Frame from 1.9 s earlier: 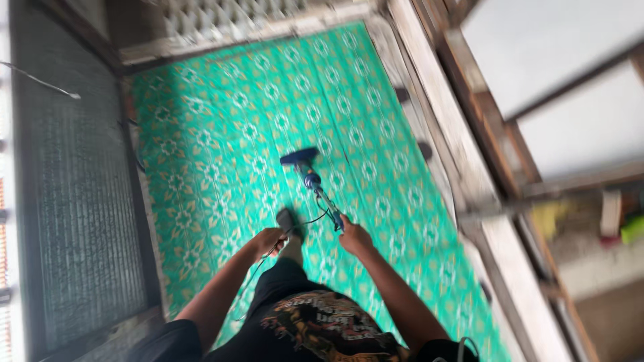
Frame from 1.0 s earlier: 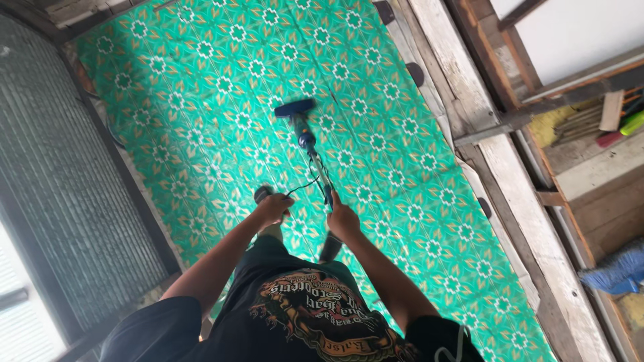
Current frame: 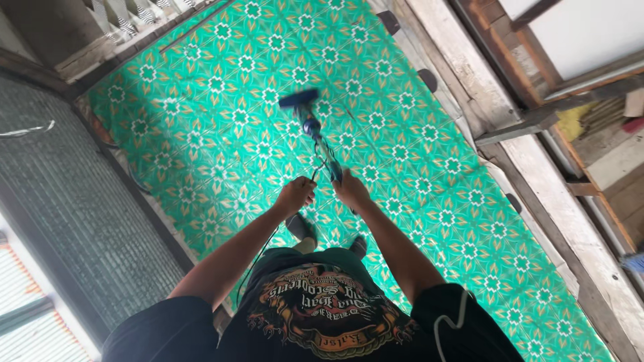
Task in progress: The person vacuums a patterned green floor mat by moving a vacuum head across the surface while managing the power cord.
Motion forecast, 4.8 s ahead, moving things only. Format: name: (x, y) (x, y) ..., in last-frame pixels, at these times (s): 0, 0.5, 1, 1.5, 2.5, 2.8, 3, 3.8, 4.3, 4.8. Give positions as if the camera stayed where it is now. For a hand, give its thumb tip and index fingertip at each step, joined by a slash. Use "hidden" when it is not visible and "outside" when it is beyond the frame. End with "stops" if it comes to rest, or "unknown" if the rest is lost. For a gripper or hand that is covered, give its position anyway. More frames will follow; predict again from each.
blue stick vacuum cleaner: (314, 132) (326, 180) (317, 136) (287, 86) (320, 168) (297, 129) (277, 100) (329, 126) (317, 138) (219, 115)
black power cord: (311, 181) (334, 218) (327, 175) (282, 184) (350, 239) (329, 195) (293, 129) (356, 149) (344, 153) (248, 130)
left hand: (311, 185)/(314, 186) (355, 223)/(344, 236) (345, 182)/(338, 193) (306, 122)/(307, 129) (366, 208)/(366, 216) (343, 163)/(344, 171) (321, 129)/(323, 138) (388, 149)/(391, 157) (374, 140)/(381, 148) (277, 113)/(285, 120)
right hand: (336, 185)/(339, 171) (349, 242)/(354, 243) (337, 204)/(344, 210) (298, 156)/(305, 164) (363, 240)/(366, 239) (337, 195)/(342, 198) (316, 162)/(321, 164) (399, 185)/(399, 181) (391, 173)/(388, 168) (289, 149)/(288, 142)

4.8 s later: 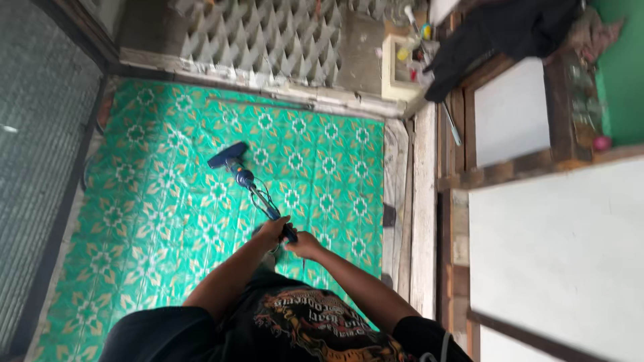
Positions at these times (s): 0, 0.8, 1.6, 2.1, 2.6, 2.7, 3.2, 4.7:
blue stick vacuum cleaner: (248, 182) (213, 187) (201, 183) (176, 156) (193, 195) (196, 207) (219, 261) (233, 227)
black power cord: (260, 207) (217, 221) (228, 286) (200, 244) (209, 281) (205, 293) (221, 290) (254, 341)
left hand: (292, 211)/(293, 220) (229, 236)/(225, 245) (213, 245)/(208, 249) (191, 204)/(190, 209) (196, 246)/(193, 255) (197, 259)/(195, 267) (220, 330)/(217, 337) (253, 287)/(246, 291)
right hand: (281, 247)/(283, 239) (285, 192)/(290, 202) (288, 194)/(292, 203) (289, 189)/(292, 199) (280, 188)/(283, 198) (278, 194)/(281, 204) (278, 227)/(281, 235) (301, 242)/(304, 251)

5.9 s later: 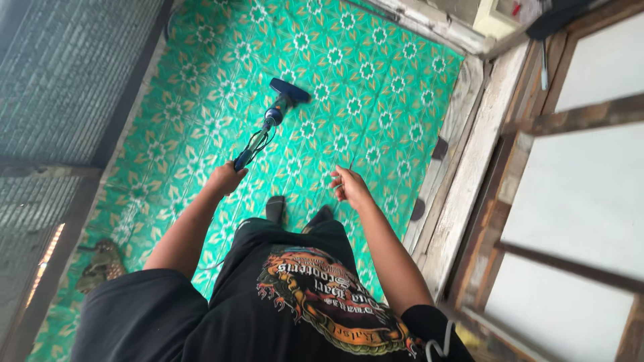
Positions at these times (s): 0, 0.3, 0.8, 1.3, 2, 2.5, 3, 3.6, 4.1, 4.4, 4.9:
blue stick vacuum cleaner: (271, 121) (261, 157) (267, 199) (286, 203) (283, 182) (246, 140) (199, 55) outside (163, 53) (154, 101) (162, 100)
black power cord: (257, 147) (230, 239) (269, 234) (292, 244) (268, 249) (236, 211) (183, 177) (177, 118) (150, 171) (125, 225) (133, 226)
left hand: (247, 169)/(234, 168) (243, 207)/(231, 207) (279, 248)/(277, 256) (296, 255)/(296, 260) (269, 254)/(273, 255) (239, 209)/(244, 214) (225, 116)/(221, 132) (204, 50)/(200, 62) (155, 116)/(152, 133) (141, 175)/(135, 189) (149, 177)/(143, 192)
right hand: (339, 167)/(333, 176) (334, 199)/(328, 206) (306, 267)/(303, 274) (309, 282)/(316, 278) (332, 246)/(338, 244) (289, 204)/(296, 203) (214, 141)/(233, 139) (185, 80)/(206, 88) (227, 82)/(234, 100) (220, 107)/(222, 123) (219, 118)/(218, 128)

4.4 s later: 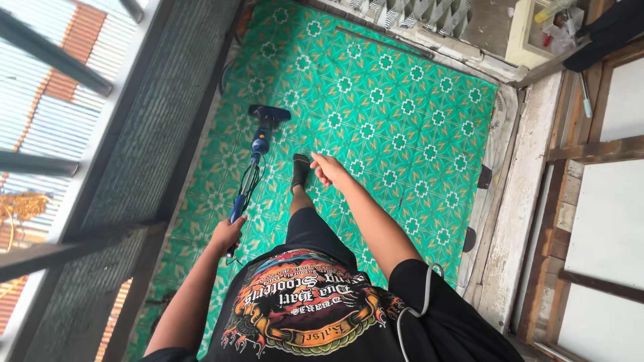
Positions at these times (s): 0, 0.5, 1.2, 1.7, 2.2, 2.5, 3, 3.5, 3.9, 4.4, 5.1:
blue stick vacuum cleaner: (259, 151) (263, 149) (279, 49) (273, 71) (254, 148) (246, 127) (260, 49) (268, 75) (269, 164) (291, 270) (366, 357)
black power cord: (233, 259) (238, 261) (258, 180) (253, 194) (218, 253) (212, 236) (228, 164) (235, 185) (241, 260) (297, 303) outside
left hand: (247, 215)/(240, 227) (252, 216)/(244, 229) (274, 103)/(268, 118) (267, 129)/(261, 145) (240, 205)/(233, 220) (230, 184)/(222, 199) (252, 96)/(246, 114) (258, 121)/(251, 138) (265, 201)/(265, 213) (301, 305)/(298, 324) outside
right hand: (315, 153)/(314, 166) (313, 163)/(311, 172) (342, 127)/(340, 140) (314, 108)/(314, 118) (260, 156)/(264, 167) (262, 161)/(265, 171) (297, 137)/(296, 149) (303, 146)/(302, 158) (290, 213)/(291, 226) (304, 310)/(306, 316) outside

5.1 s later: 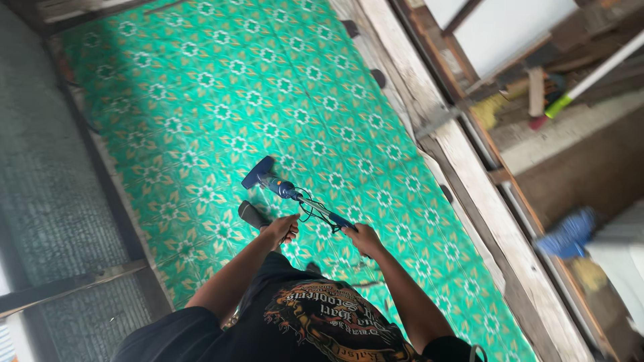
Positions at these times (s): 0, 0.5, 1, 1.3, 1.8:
blue stick vacuum cleaner: (290, 192) (332, 201) (302, 174) (276, 149) (246, 65)
black power cord: (300, 218) (329, 227) (276, 215) (254, 211) (218, 127)
left hand: (302, 211)/(295, 223) (330, 223)/(323, 234) (277, 220)/(280, 221) (255, 213)/(255, 219) (220, 132)/(221, 134)
right hand: (342, 228)/(351, 237) (366, 258)/(371, 266) (329, 217)/(333, 201) (305, 189)/(307, 175) (278, 106)/(280, 90)

